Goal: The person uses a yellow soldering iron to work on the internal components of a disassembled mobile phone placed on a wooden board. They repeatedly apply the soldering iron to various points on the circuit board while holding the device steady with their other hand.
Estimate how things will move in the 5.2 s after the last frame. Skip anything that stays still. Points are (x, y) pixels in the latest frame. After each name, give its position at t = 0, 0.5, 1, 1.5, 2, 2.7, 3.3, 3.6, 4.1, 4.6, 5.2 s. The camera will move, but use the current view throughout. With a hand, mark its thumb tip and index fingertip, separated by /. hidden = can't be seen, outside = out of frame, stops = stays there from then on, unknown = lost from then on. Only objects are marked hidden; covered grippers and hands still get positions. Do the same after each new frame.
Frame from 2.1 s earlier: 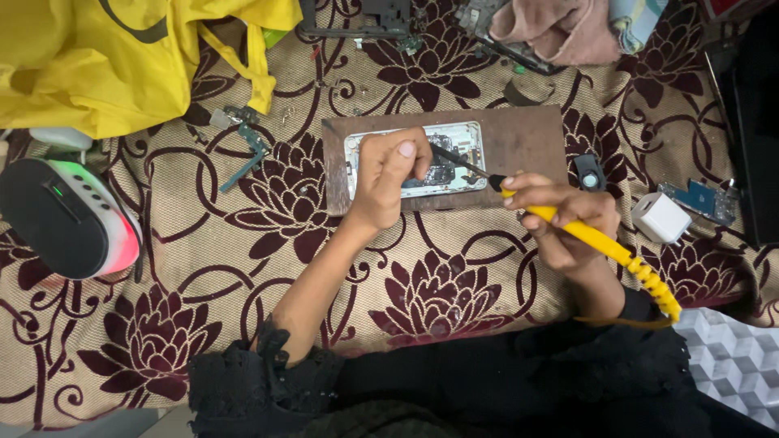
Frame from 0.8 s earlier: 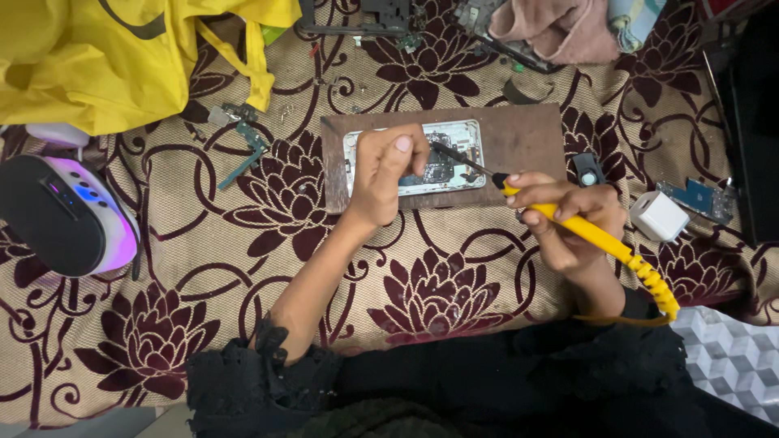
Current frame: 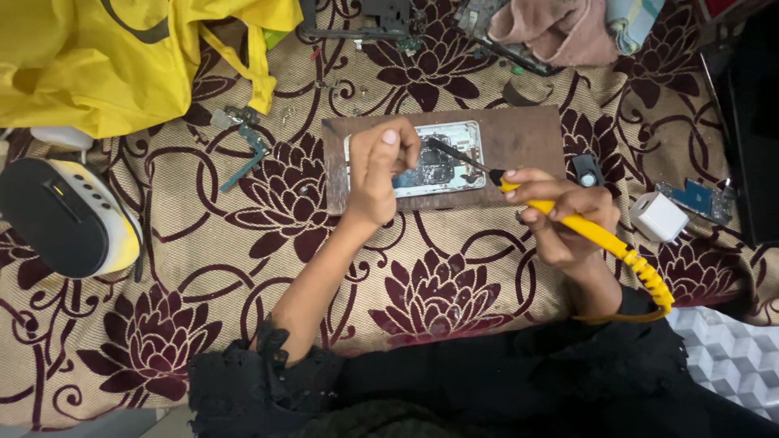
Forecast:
right hand: (531, 207)/(559, 203) (527, 209)/(556, 203) (529, 208)/(557, 201) (526, 209)/(556, 202) (530, 203)/(561, 198) (528, 205)/(553, 203) (531, 209)/(550, 209) (528, 205)/(553, 203) (525, 205)/(553, 201) (527, 202)/(555, 198) (543, 202)/(581, 194)

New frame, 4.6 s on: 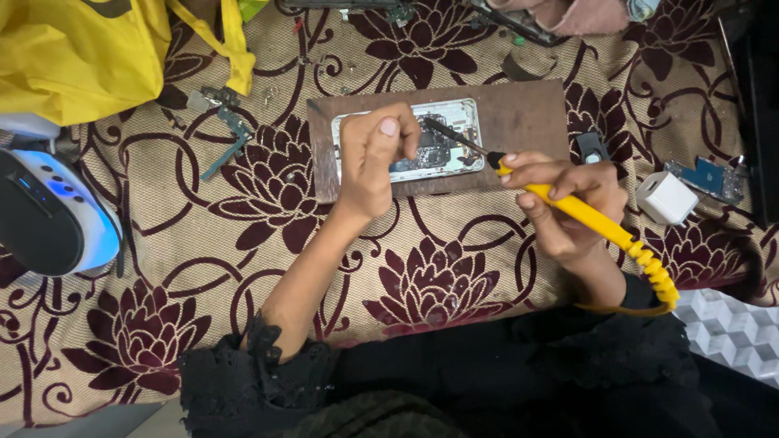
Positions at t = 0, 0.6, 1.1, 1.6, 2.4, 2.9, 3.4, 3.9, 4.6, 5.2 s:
yellow soldering iron: (572, 207) (586, 207) (583, 214) (583, 213) (589, 227) (596, 219) (598, 209) (599, 205) (597, 202) (590, 211)
left hand: (387, 125)/(410, 155) (379, 125)/(409, 150) (376, 123)/(404, 147) (367, 115)/(399, 141) (364, 107)/(394, 139) (361, 108)/(394, 140) (367, 113)/(397, 142) (377, 121)/(401, 146) stops
right hand: (530, 190)/(561, 185) (548, 189)/(591, 181) (542, 194)/(584, 187) (547, 195)/(577, 188) (553, 200)/(576, 203) (567, 194)/(591, 197) (565, 179)/(594, 183) (566, 172)/(592, 179) (561, 169)/(592, 175) (555, 182)/(585, 190)

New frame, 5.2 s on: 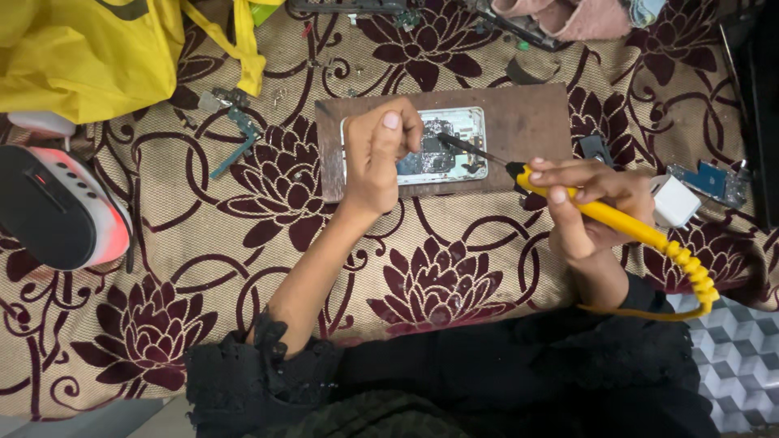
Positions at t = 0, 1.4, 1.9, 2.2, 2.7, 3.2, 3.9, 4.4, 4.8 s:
yellow soldering iron: (598, 211) (591, 214) (589, 214) (592, 209) (614, 210) (589, 205) (582, 207) stops
right hand: (563, 182)/(593, 190) (556, 177)/(587, 189) (551, 183)/(591, 188) (548, 185)/(588, 183) (579, 177)/(617, 183) (552, 181)/(589, 182) (544, 183)/(580, 184) (540, 180)/(576, 181) (544, 176)/(582, 180)

